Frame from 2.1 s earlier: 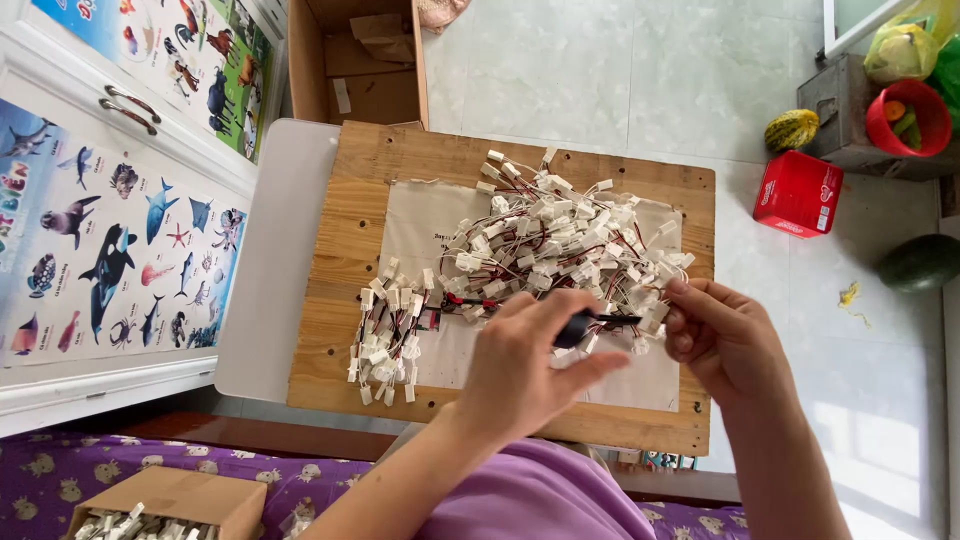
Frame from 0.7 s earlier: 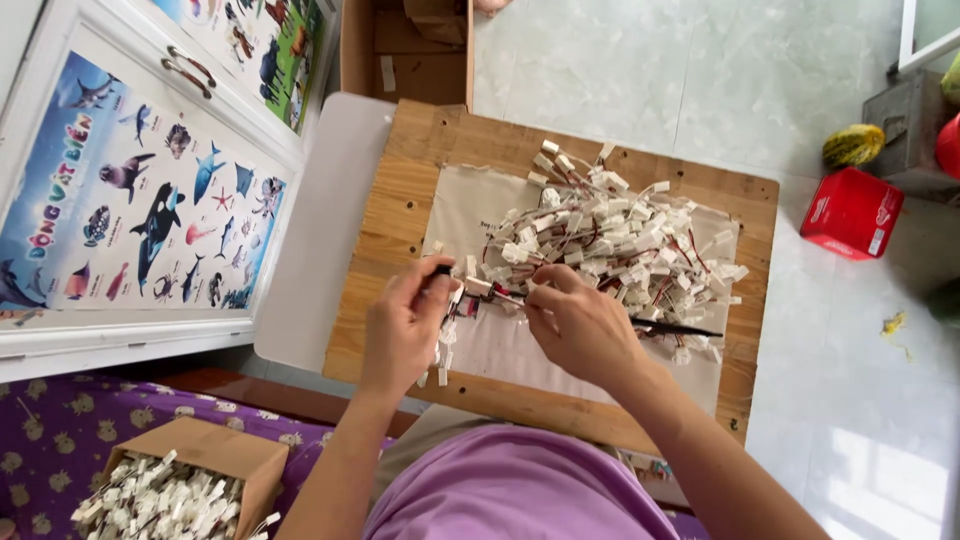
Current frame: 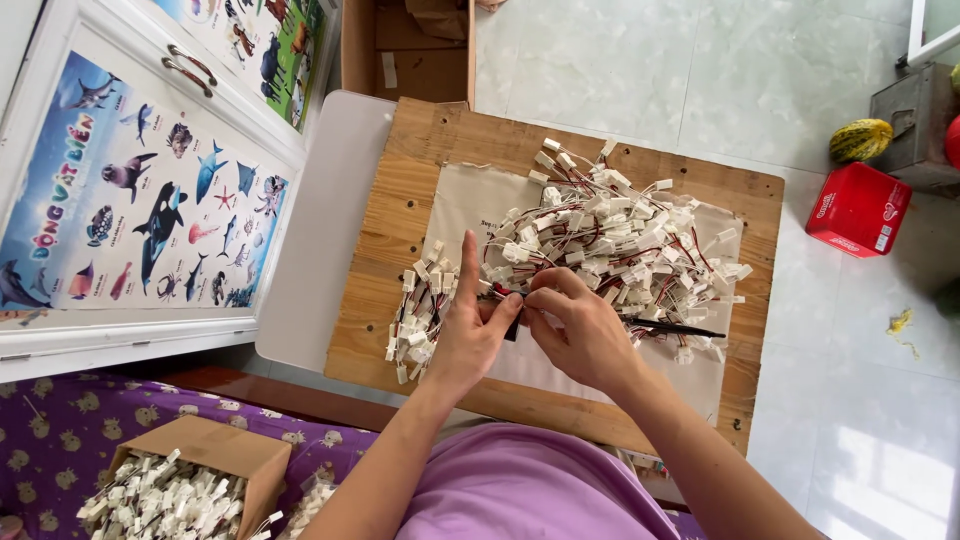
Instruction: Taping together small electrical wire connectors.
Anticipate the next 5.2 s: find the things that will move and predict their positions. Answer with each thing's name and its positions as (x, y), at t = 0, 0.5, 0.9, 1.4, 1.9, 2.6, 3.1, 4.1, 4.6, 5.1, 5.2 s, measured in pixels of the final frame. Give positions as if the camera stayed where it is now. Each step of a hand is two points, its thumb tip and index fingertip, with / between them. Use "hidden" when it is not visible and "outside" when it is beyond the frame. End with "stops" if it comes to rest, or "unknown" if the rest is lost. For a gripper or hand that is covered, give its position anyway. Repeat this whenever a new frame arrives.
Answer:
black electrical tape roll: (509, 318) (509, 315) (525, 311) (524, 331) (511, 340) (488, 350) (499, 387) (467, 307) (471, 301) (433, 287) (410, 288)
wire harness with white connectors: (519, 293) (511, 299) (539, 307) (521, 329) (527, 317) (505, 314) (512, 354) (531, 349) (513, 342) (468, 343) (438, 333)
left hand: (516, 297)/(464, 230) (495, 281)/(470, 239) (531, 300)/(482, 202) (457, 292)/(458, 238) (528, 367)/(499, 311) (509, 343)/(486, 326) (503, 339)/(516, 344) (483, 316)/(477, 291) (517, 309)/(484, 277) (484, 297)/(451, 272) (455, 295)/(417, 275)
right hand: (529, 316)/(527, 306) (527, 321)/(520, 313) (532, 352)/(531, 346) (554, 353)/(544, 355) (545, 330)/(531, 324) (525, 321)/(519, 307) (522, 345)/(518, 340) (538, 337)/(527, 324) (520, 358)/(509, 345) (667, 289)/(644, 284) (801, 252)/(787, 241)

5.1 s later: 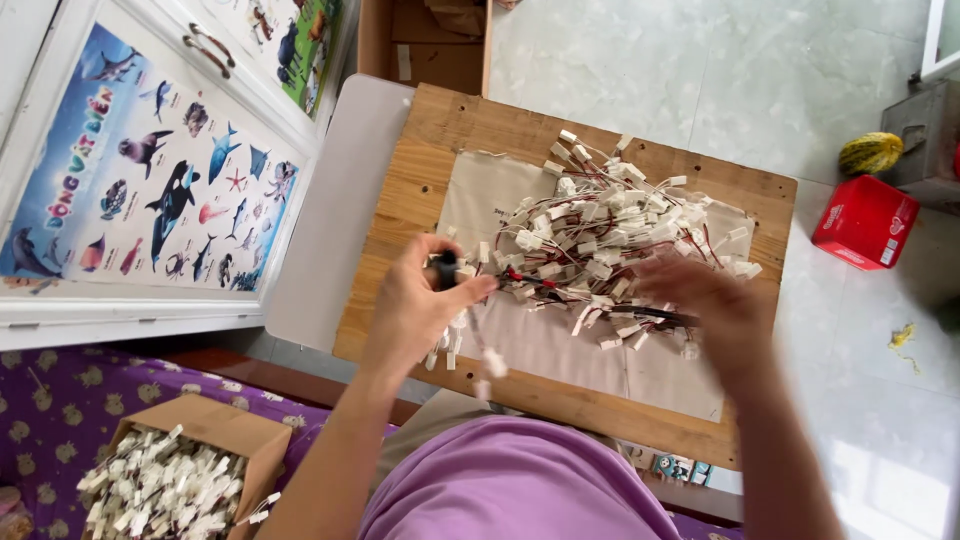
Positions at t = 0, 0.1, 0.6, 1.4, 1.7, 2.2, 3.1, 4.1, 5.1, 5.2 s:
black electrical tape roll: (444, 270) (420, 271) (475, 260) (520, 290) (457, 252) (452, 260) (528, 307) (525, 296) (552, 289) (542, 294)
wire harness with white connectors: (477, 327) (447, 317) hidden hidden hidden hidden hidden hidden hidden hidden
wire harness with white connectors: hidden hidden hidden (558, 310) (524, 281) (506, 271) (533, 286) (533, 294) (534, 311) (527, 318)
left hand: (495, 281)/(462, 256) (465, 280)/(427, 260) (517, 259)/(488, 236) (544, 321)/(535, 273) (493, 267)/(468, 237) (490, 269)/(465, 243) (531, 302)/(470, 226) (513, 270)/(492, 211) (500, 303)/(515, 301) (467, 265)/(524, 287)
right hand: (678, 280)/(655, 274) (812, 248)/(798, 236) (703, 289)/(714, 276) (573, 332)/(576, 312) (541, 288)/(536, 278) (516, 287)/(517, 280) (551, 301)/(548, 294) (542, 330)/(539, 323) (566, 330)/(559, 322) (555, 341)/(552, 336)

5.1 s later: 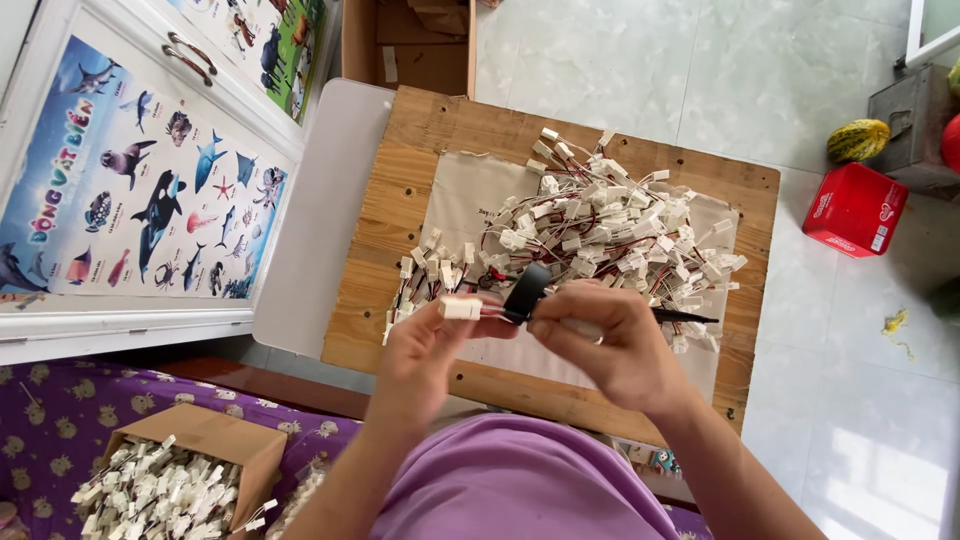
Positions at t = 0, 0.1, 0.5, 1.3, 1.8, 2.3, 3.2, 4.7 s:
black electrical tape roll: (526, 291) (517, 296) (515, 309) (485, 379) (456, 288) (408, 250) (437, 258) (509, 287)
wire harness with white connectors: (510, 314) (504, 321) (513, 299) (485, 350) (496, 317) (437, 290) hidden hidden
wire harness with white connectors: hidden hidden hidden hidden hidden hidden (487, 274) (518, 284)
left hand: (473, 307)/(491, 304) (440, 269)/(499, 290) (508, 326)/(472, 269) (491, 335)/(500, 339) (474, 299)/(462, 272) (454, 258)/(413, 237) (472, 263)/(444, 240) (471, 264)/(447, 217)
right hand: (542, 332)/(535, 324) (532, 343)/(528, 338) (535, 332)/(529, 325) (507, 348)/(499, 330) (495, 326)/(492, 319) (584, 291)/(576, 279) (505, 285)/(504, 274) (532, 304)/(527, 295)

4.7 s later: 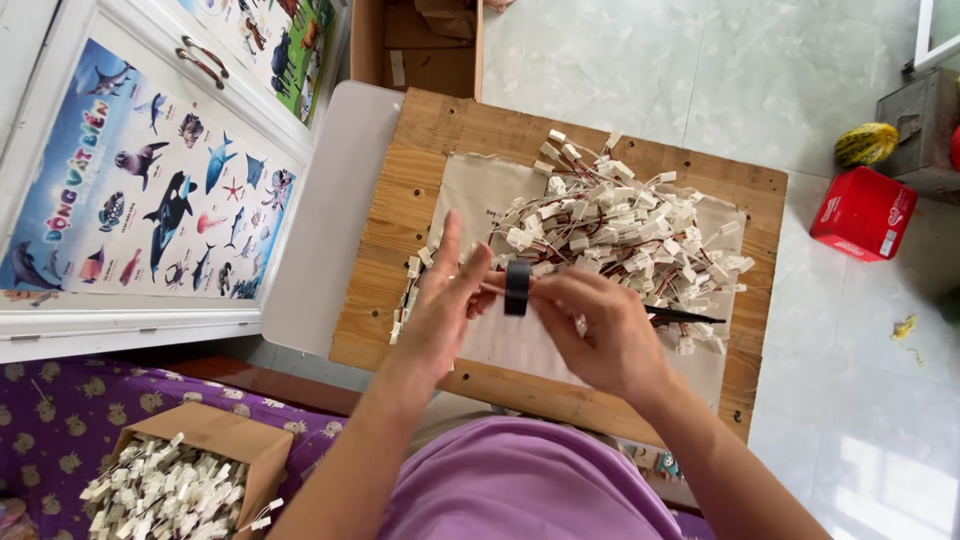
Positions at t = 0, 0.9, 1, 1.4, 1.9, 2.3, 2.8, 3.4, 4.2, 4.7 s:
black electrical tape roll: (516, 287) (545, 302) (540, 320) (493, 339) (481, 336) (473, 334) (449, 282) (510, 272) (441, 264) (517, 308)
wire harness with white connectors: (525, 283) (558, 311) (550, 301) (499, 327) (499, 330) (493, 315) (495, 332) hidden hidden hidden
wire harness with white connectors: hidden hidden hidden hidden hidden hidden hidden (571, 267) (509, 277) (522, 285)
left hand: (478, 264)/(455, 216) (557, 304)/(501, 174) (563, 361)/(507, 212) (515, 351)/(465, 275) (497, 344)/(506, 346) (476, 312)/(488, 316) (483, 288)/(465, 262) (548, 277)/(527, 250) (479, 267)/(453, 246) (522, 299)/(469, 227)
right hand: (539, 303)/(534, 295) (543, 333)/(538, 334) (556, 315)/(546, 317) (513, 332)/(517, 320) (513, 342)/(510, 328) (506, 328)/(499, 320) (524, 321)/(502, 311) (586, 265)/(575, 253) (538, 288)/(538, 281) (536, 297)/(535, 288)

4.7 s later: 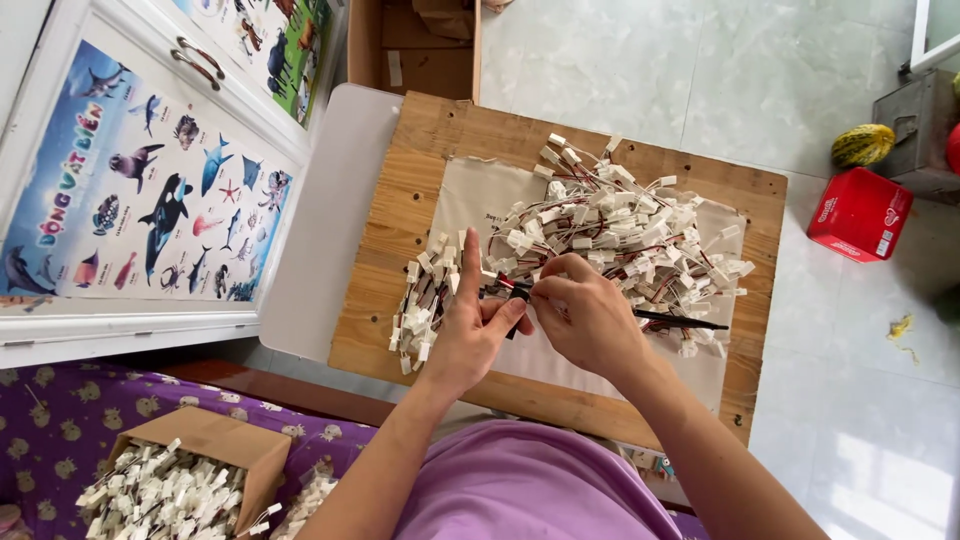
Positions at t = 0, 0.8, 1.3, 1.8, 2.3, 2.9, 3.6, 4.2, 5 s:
black electrical tape roll: (514, 310) (508, 287) (530, 321) (542, 334) (515, 315) (478, 304) (434, 260) (447, 262) (510, 276)
wire harness with white connectors: (519, 288) (520, 289) (524, 278) (536, 297) (510, 295) (501, 285) (477, 296) hidden hidden
left hand: (520, 302)/(465, 230) (510, 273)/(471, 197) (504, 328)/(456, 259) (554, 375)/(486, 230) (519, 317)/(530, 284) (482, 302)/(492, 301) (472, 257)/(447, 238) (479, 255)/(460, 243) (562, 281)/(530, 269)
right hand: (533, 300)/(532, 290) (528, 315)/(524, 306) (563, 292)/(551, 295) (562, 305)/(551, 310) (526, 305)/(519, 293) (514, 304)/(513, 289) (519, 293)/(497, 276) (593, 273)/(596, 280) (591, 268)/(578, 249)

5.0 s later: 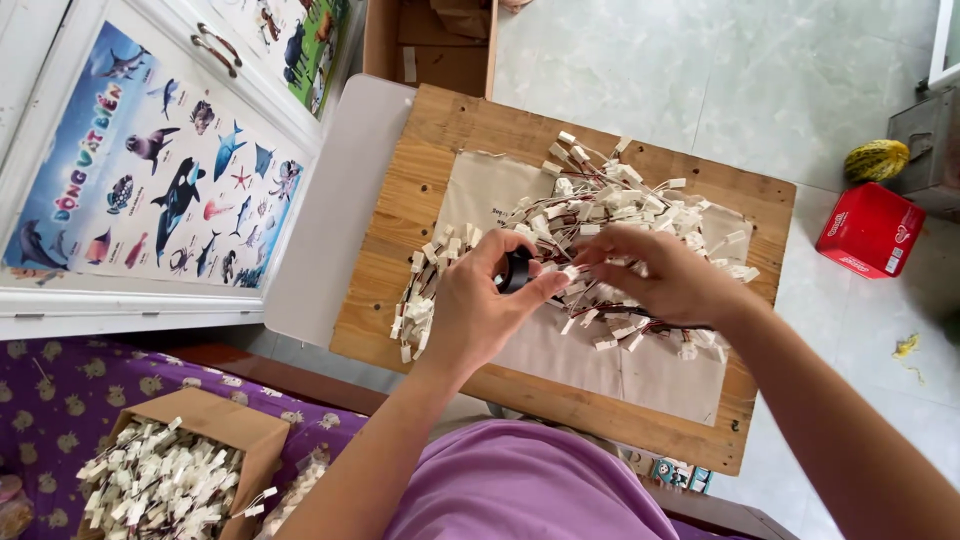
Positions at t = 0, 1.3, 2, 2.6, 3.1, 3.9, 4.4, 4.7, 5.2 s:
black electrical tape roll: (513, 270) (496, 295) (518, 306) (505, 288) (553, 291) (537, 268) (533, 290) (522, 300) (495, 342)
wire harness with white connectors: (571, 272) (516, 276) (526, 279) (517, 275) (558, 267) (525, 276) (527, 277) (521, 290) (491, 332)
left hand: (564, 277)/(533, 264) (497, 305)/(448, 225) (525, 289)/(473, 218) (489, 257)/(439, 207) (553, 322)/(513, 193) (445, 226)/(488, 225) (526, 296)/(513, 255) (521, 304)/(520, 242) (509, 311)/(522, 320)
right hand: (595, 267)/(582, 248) (542, 294)/(543, 292) (541, 294)/(538, 287) (529, 292)/(524, 281) (567, 278)/(556, 270) (555, 298)/(551, 298) (559, 295)/(550, 289) (525, 294)/(528, 268) (517, 304)/(512, 292)

